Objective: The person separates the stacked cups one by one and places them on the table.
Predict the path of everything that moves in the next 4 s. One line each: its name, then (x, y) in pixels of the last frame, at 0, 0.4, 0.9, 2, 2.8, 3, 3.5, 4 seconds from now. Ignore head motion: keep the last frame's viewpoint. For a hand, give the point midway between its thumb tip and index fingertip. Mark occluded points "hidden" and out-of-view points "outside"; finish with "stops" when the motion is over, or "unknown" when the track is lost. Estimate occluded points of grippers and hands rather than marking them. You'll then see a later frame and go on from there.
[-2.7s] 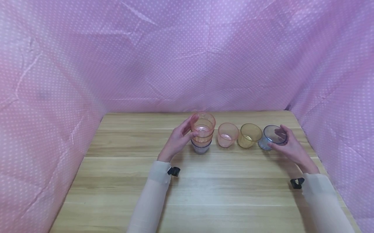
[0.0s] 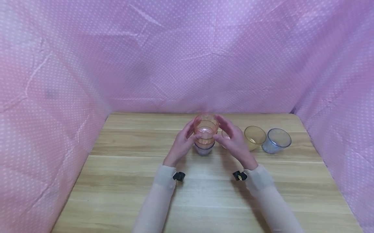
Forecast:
right hand: (214, 126) (209, 126) (208, 127) (207, 126) stops

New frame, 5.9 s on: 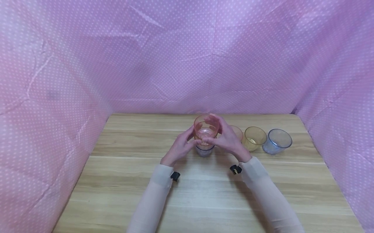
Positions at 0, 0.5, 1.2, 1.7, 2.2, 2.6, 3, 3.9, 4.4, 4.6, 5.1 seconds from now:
translucent pink cup: (206, 127) (207, 127) (206, 127) (206, 127) (206, 127) (207, 127) (206, 126) (209, 121) (214, 121) (217, 122) (229, 124)
right hand: (205, 127) (204, 127) (204, 126) (205, 125) (205, 128) (205, 127) (205, 125) (208, 121) (212, 121) (215, 121) (227, 124)

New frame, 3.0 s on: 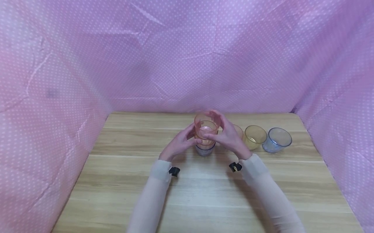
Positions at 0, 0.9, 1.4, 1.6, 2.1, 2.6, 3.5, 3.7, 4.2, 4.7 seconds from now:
translucent pink cup: (207, 124) (210, 120) (214, 120) (218, 121) (230, 123) (244, 125) (269, 130) (274, 131) (283, 134) (288, 139)
right hand: (206, 124) (208, 119) (213, 120) (217, 119) (228, 122) (242, 123) (267, 128) (273, 129) (283, 132) (290, 138)

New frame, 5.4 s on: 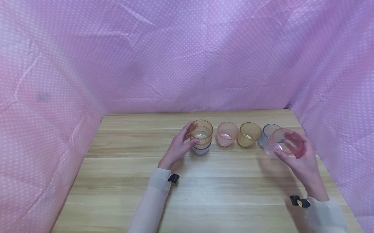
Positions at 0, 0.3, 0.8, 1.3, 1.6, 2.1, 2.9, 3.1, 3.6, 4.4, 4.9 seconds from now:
translucent pink cup: (283, 143) (283, 147) (284, 153) (283, 155) stops
right hand: (285, 144) (286, 147) (285, 151) (284, 154) (284, 154) (284, 155) (287, 153) (293, 150) (298, 145) (255, 133) (225, 132)

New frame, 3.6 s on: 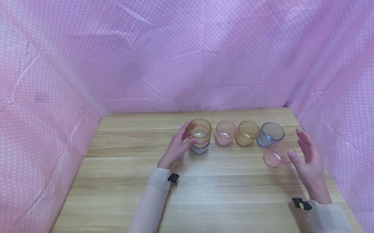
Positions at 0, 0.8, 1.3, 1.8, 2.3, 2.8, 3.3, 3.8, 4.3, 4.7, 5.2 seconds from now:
right hand: (296, 143) (252, 132) (223, 131) (208, 128) (202, 128) (200, 129) stops

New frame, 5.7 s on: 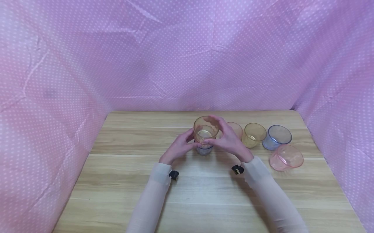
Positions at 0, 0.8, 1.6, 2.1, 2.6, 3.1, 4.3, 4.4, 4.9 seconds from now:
translucent amber cup: (206, 129) (208, 127) (220, 127) (230, 129) (242, 133) (252, 137) (265, 145) (267, 146) (268, 151)
right hand: (205, 130) (209, 127) (220, 126) (230, 130) (242, 132) (252, 137) (267, 146) (268, 147) (270, 150)

